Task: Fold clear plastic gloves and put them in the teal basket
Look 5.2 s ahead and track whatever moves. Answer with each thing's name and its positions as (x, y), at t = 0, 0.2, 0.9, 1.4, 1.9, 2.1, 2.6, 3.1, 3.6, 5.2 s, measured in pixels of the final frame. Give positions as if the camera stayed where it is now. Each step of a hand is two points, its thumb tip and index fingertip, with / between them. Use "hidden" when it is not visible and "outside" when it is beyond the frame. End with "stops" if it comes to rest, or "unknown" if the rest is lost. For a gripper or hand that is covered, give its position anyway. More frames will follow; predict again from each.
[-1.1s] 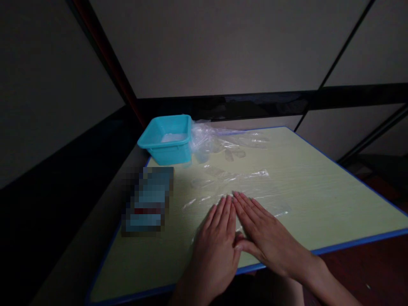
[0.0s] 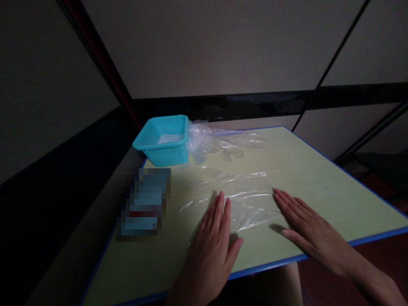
clear plastic glove: (232, 201) (232, 201) (233, 201) (234, 207) (230, 211) (231, 209) (231, 208) (227, 207) (230, 205) (231, 200)
left hand: (236, 238)/(233, 203) (227, 231)/(231, 208) (221, 224)/(224, 210) (222, 221)/(217, 197) (222, 226)/(230, 215) (246, 253)/(260, 244) (243, 251)/(252, 243) (227, 237)/(239, 231) (226, 236)/(238, 230) unknown

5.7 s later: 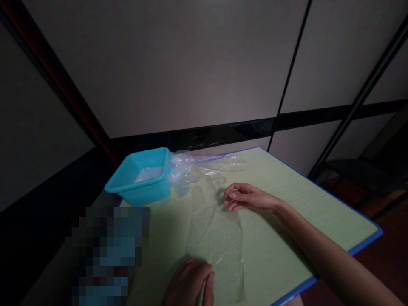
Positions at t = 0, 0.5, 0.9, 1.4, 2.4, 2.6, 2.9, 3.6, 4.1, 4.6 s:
right hand: (229, 195)/(226, 195) (228, 201)/(224, 201) (231, 186)/(229, 188) (233, 182)/(230, 190) (223, 201)/(215, 199) (223, 201)/(215, 199) (223, 200)/(215, 200) (231, 190)/(236, 204) (228, 201)/(225, 203) (222, 204)/(222, 204)

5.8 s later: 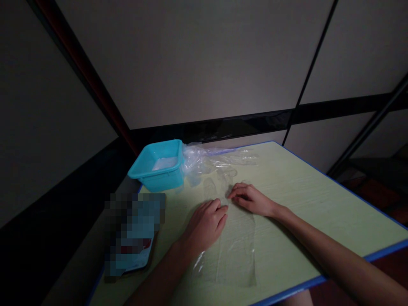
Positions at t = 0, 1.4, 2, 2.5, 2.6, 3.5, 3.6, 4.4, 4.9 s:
clear plastic glove: (229, 226) (229, 226) (230, 226) (229, 226) (229, 227) (230, 226) (229, 226) (237, 229) (244, 232)
left hand: (225, 215)/(229, 213) (226, 215)/(231, 212) (228, 215)/(233, 212) (228, 216)/(233, 213) (229, 215)/(233, 213) (226, 216)/(233, 208) (225, 214)/(232, 206) (256, 291)/(263, 264) (230, 257)/(240, 236)
right hand: (235, 200)/(228, 202) (242, 202)/(228, 207) (242, 202)/(229, 208) (247, 208)/(243, 216) (250, 212)/(248, 220) (247, 199)/(244, 202) (247, 198)/(243, 201) (240, 190)/(231, 186) (239, 188)/(230, 186)

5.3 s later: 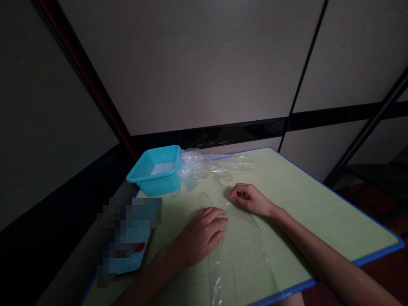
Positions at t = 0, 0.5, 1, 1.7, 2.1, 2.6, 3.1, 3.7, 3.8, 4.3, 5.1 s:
left hand: (224, 234)/(231, 226) (222, 245)/(231, 227) (224, 250)/(234, 228) (224, 248)/(232, 225) (224, 248)/(232, 224) (224, 247)/(232, 223) (224, 245)/(232, 224) (224, 246)/(233, 224) (224, 246)/(232, 224) (224, 245)/(232, 223) (224, 245)/(233, 218)
right hand: (235, 198)/(231, 202) (240, 203)/(225, 209) (240, 207)/(224, 213) (238, 208)/(223, 211) (236, 208)/(222, 211) (235, 203)/(224, 204) (239, 202)/(246, 216) (240, 193)/(244, 202) (239, 195)/(244, 204) (242, 211)/(252, 216) (241, 210)/(250, 215)

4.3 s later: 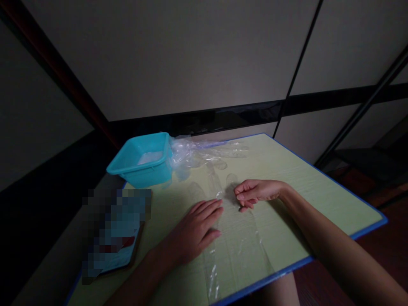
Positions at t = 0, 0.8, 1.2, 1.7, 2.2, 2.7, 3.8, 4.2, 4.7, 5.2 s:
left hand: (219, 233)/(227, 211) (218, 233)/(228, 206) (216, 235)/(227, 205) (207, 204)/(218, 204) (191, 190)/(202, 195) (204, 197)/(212, 206) (192, 190)/(207, 196) (202, 194)/(218, 202) (194, 191)/(213, 198) (201, 193)/(220, 204)
right hand: (237, 199)/(247, 203) (236, 199)/(245, 202) (237, 195)/(244, 198) (235, 192)/(228, 192) (240, 184)/(232, 185) (236, 205)/(226, 202) (241, 169)/(241, 182) (236, 187)/(237, 203) (241, 179)/(238, 196) (247, 164)/(245, 186)

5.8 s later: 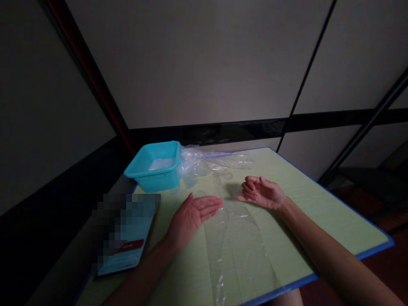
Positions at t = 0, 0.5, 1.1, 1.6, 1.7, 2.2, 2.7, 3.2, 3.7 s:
clear plastic glove: (235, 234) (233, 236) (232, 239) (228, 237) (227, 233) (228, 215) (226, 206) (223, 207) (222, 209)
left hand: (196, 192)/(216, 199) (208, 204)/(228, 212) (209, 210)/(230, 216) (212, 211)/(232, 218) (212, 210)/(231, 218) (217, 228)/(233, 221) (217, 212)/(227, 215) (214, 207)/(223, 211) (213, 206)/(225, 211)
right hand: (259, 179)/(256, 191) outside/(229, 263) outside/(216, 275) (238, 298)/(216, 274) (237, 282)/(218, 270) (225, 206)/(230, 224) (249, 189)/(242, 180) (242, 210)/(243, 200) (241, 207)/(241, 200)

